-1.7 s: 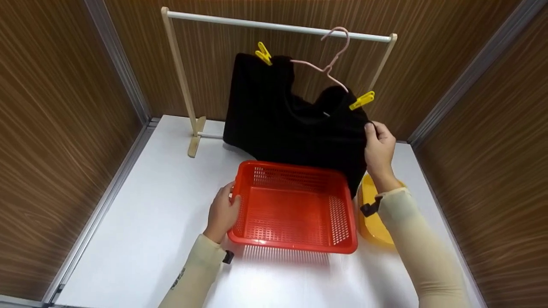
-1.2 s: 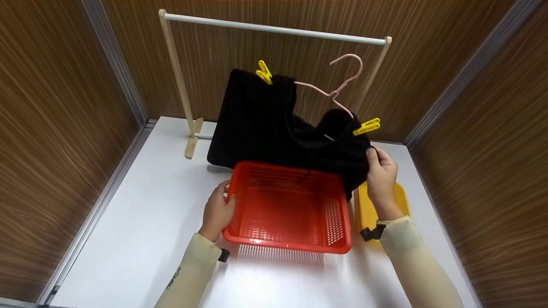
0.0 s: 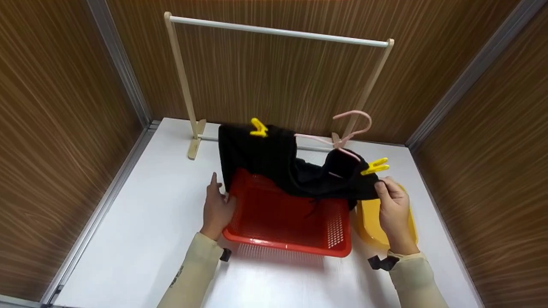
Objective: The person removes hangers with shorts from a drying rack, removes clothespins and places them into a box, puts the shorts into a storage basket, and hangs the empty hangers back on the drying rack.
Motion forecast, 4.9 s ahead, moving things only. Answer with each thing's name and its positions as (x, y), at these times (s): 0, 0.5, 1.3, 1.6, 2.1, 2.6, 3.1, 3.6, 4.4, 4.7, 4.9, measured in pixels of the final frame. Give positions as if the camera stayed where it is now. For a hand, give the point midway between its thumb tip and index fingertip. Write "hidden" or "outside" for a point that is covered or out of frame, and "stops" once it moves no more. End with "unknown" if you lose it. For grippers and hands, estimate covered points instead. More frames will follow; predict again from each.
black shorts: (291, 172) (290, 187) (289, 189) (289, 189) (290, 195) (292, 196) (291, 194) (292, 198) stops
pink hanger: (337, 145) (322, 168) (316, 166) (316, 166) (308, 173) (314, 178) (313, 174) (309, 182) (303, 176) (301, 173) (297, 169)
yellow clothespin: (375, 167) (363, 181) (356, 179) (354, 178) (350, 183) (354, 187) (354, 184) (352, 188) (345, 180) (342, 177) (338, 172)
yellow clothespin: (259, 128) (246, 164) (243, 162) (244, 160) (245, 175) (247, 177) (247, 172) (245, 185) (243, 186) (242, 182) (239, 180)
left hand: (229, 181) (238, 177) (255, 190) (259, 197) (255, 215) (239, 191) (243, 196) (250, 216) (256, 192) (254, 188) (252, 187)
right hand: (378, 179) (370, 189) (364, 190) (364, 190) (364, 193) (367, 195) (367, 193) (366, 196) (362, 190) (366, 183) (375, 188)

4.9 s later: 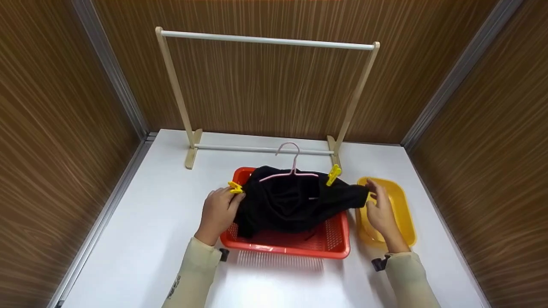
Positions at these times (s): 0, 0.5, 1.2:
pink hanger: (293, 174) (282, 162) (276, 155)
yellow clothespin: (334, 175) (325, 157) (318, 149)
yellow clothespin: (235, 187) (228, 185) (223, 184)
left hand: (248, 193) (243, 190) (238, 189)
right hand: (371, 188) (359, 191) (330, 181)

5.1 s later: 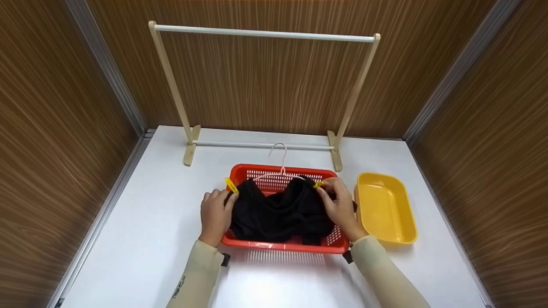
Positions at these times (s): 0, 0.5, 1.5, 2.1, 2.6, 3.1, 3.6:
yellow clothespin: (319, 185) (319, 185) (321, 185) (323, 184) (322, 185) (329, 183) (329, 188)
right hand: (324, 185) (325, 188) (332, 184) (335, 180) (332, 181) (326, 180) (329, 188)

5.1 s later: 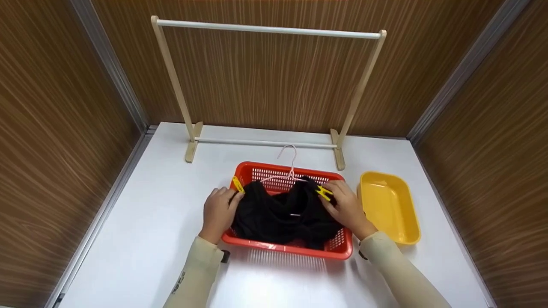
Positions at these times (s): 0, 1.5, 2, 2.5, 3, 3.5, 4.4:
yellow clothespin: (324, 193) (320, 203) (323, 210) (330, 196) (339, 185) (323, 190) (360, 186)
right hand: (326, 190) (318, 197) (317, 201) (330, 190) (331, 183) (324, 194) (360, 194)

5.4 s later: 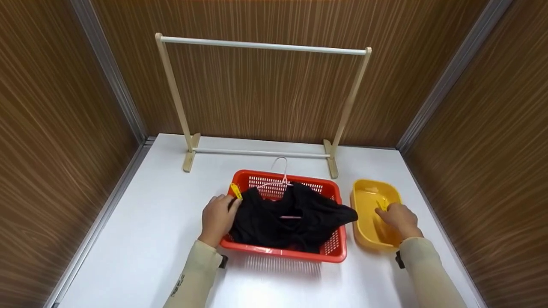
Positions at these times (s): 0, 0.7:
right hand: (385, 213) (347, 198)

